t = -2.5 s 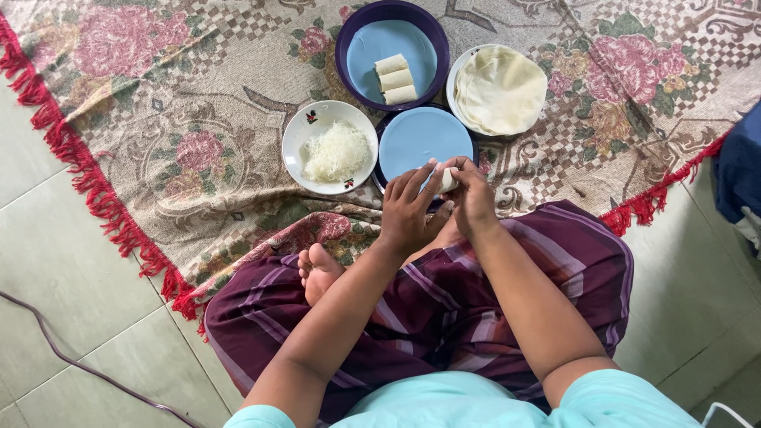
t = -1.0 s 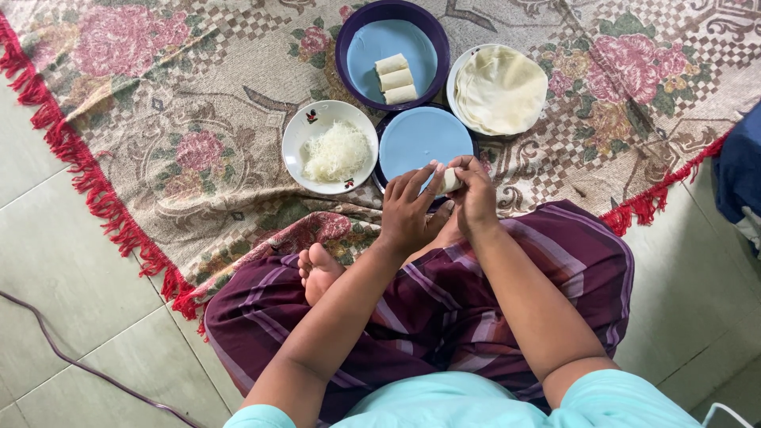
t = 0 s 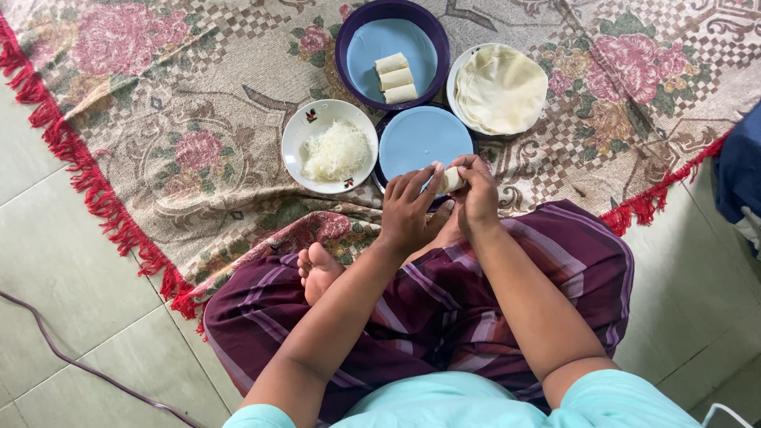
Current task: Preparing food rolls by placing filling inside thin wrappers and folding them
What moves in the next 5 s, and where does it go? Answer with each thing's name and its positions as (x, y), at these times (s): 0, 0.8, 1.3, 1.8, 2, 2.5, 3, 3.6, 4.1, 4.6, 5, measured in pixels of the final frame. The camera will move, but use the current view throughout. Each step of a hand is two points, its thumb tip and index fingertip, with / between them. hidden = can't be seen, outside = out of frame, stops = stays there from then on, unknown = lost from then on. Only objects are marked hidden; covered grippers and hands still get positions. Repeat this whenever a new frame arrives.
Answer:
small white wrapped roll: (451, 180) (451, 180) (449, 180) (449, 180) (448, 179) (427, 173) (411, 165) (415, 173) (412, 184) (408, 198) (413, 219)
left hand: (451, 200)/(445, 166) (454, 200)/(444, 164) (452, 200)/(436, 159) (453, 200)/(438, 160) (454, 200)/(437, 163) (423, 174)/(418, 159) (403, 162)/(402, 151) (408, 174)/(404, 161) (412, 195)/(403, 175) (410, 207)/(401, 186) (388, 192)/(405, 195)
right hand: (463, 168)/(457, 164) (462, 168)/(456, 164) (462, 167)/(456, 164) (461, 168)/(456, 164) (459, 166)/(453, 161) (427, 174)/(438, 159) (417, 188)/(428, 147) (416, 181)/(426, 157) (415, 188)/(421, 170) (408, 214)/(413, 187) (429, 230)/(419, 234)

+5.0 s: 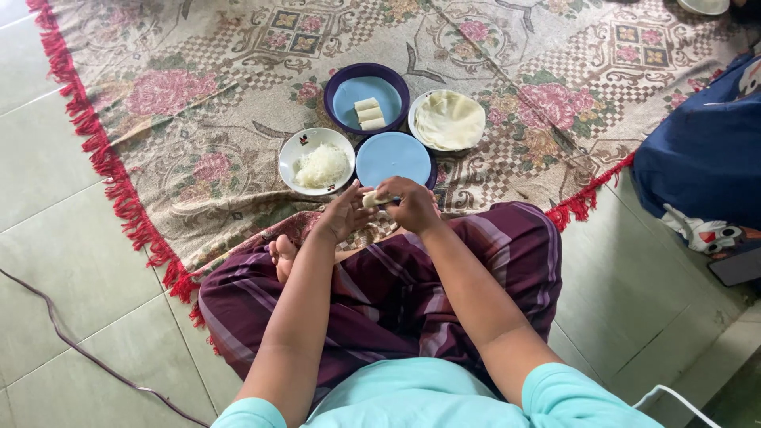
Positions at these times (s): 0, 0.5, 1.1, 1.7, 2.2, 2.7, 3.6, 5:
small white wrapped roll: (376, 197) (381, 204) (376, 194) (367, 179) (370, 171) (366, 176) stops
left hand: (357, 178)/(372, 189) (371, 200)/(371, 198) (371, 199)/(367, 189) (365, 180)/(364, 180) (353, 157)/(366, 169) (361, 173)/(363, 174) (360, 179)/(356, 173) (361, 182)/(357, 173)
right hand: (386, 201)/(377, 199) (376, 219)/(379, 175) (380, 194)/(380, 185) (374, 180)/(378, 175) (373, 172)/(377, 164) (377, 173)/(370, 168) (366, 178)/(372, 162) (370, 179)/(375, 167)

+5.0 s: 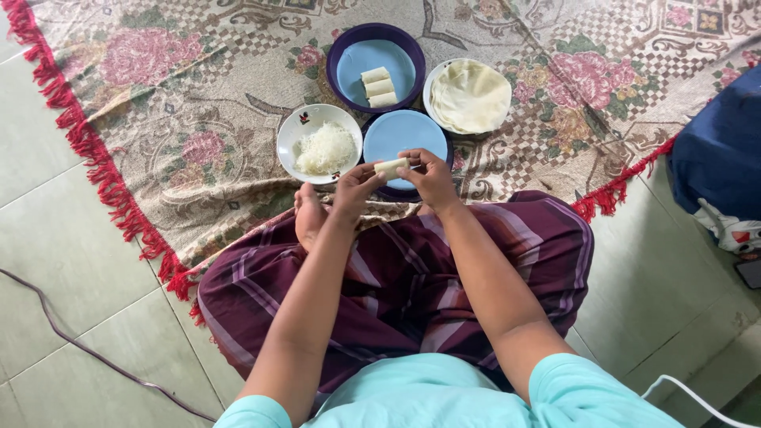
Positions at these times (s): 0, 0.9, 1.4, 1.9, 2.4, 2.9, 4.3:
small white wrapped roll: (391, 169) (386, 193) (380, 193) (390, 180) (403, 190) (431, 167) (382, 81)
left hand: (385, 174)/(380, 162) (379, 196)/(374, 178) (374, 196)/(366, 178) (376, 181)/(368, 159) (382, 192)/(372, 167) (405, 165)/(396, 152) (361, 94)/(355, 94)
right hand: (396, 170)/(400, 156) (393, 186)/(392, 175) (385, 186)/(385, 174) (398, 174)/(399, 161) (417, 174)/(421, 154) (435, 151)/(436, 130) (390, 89)/(388, 81)

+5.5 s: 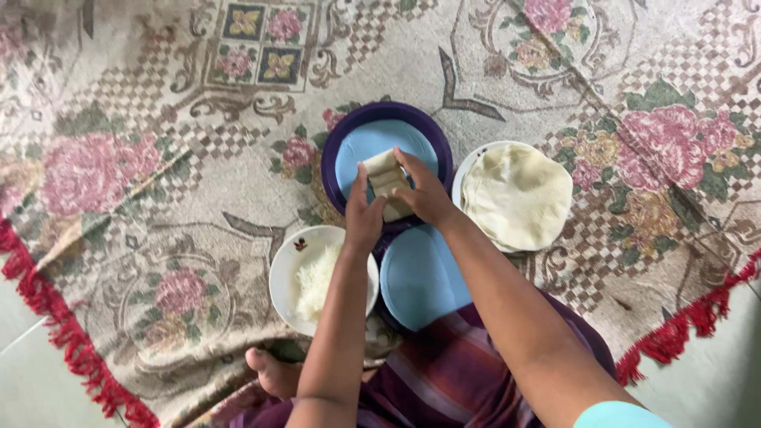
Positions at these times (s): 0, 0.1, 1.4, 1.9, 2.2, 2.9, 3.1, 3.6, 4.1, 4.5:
small white wrapped roll: (380, 163) (382, 161) (378, 158) (380, 190) stops
left hand: (384, 197)/(361, 161) (385, 197)/(363, 162) (390, 194)/(372, 165) (390, 211)/(364, 173) (360, 251)/(334, 206) (335, 321)/(330, 276) (349, 310)/(342, 266) (349, 284)/(337, 243) (331, 285)/(316, 249) (346, 283)/(331, 248)
right hand: (395, 188)/(396, 144) (395, 189)/(397, 146) (394, 183)/(398, 153) (399, 196)/(408, 166) (404, 209)/(415, 172) (436, 264)/(440, 224) (456, 258)/(460, 219) (414, 276)/(414, 240) (396, 266)/(399, 233) (396, 262)/(400, 231)

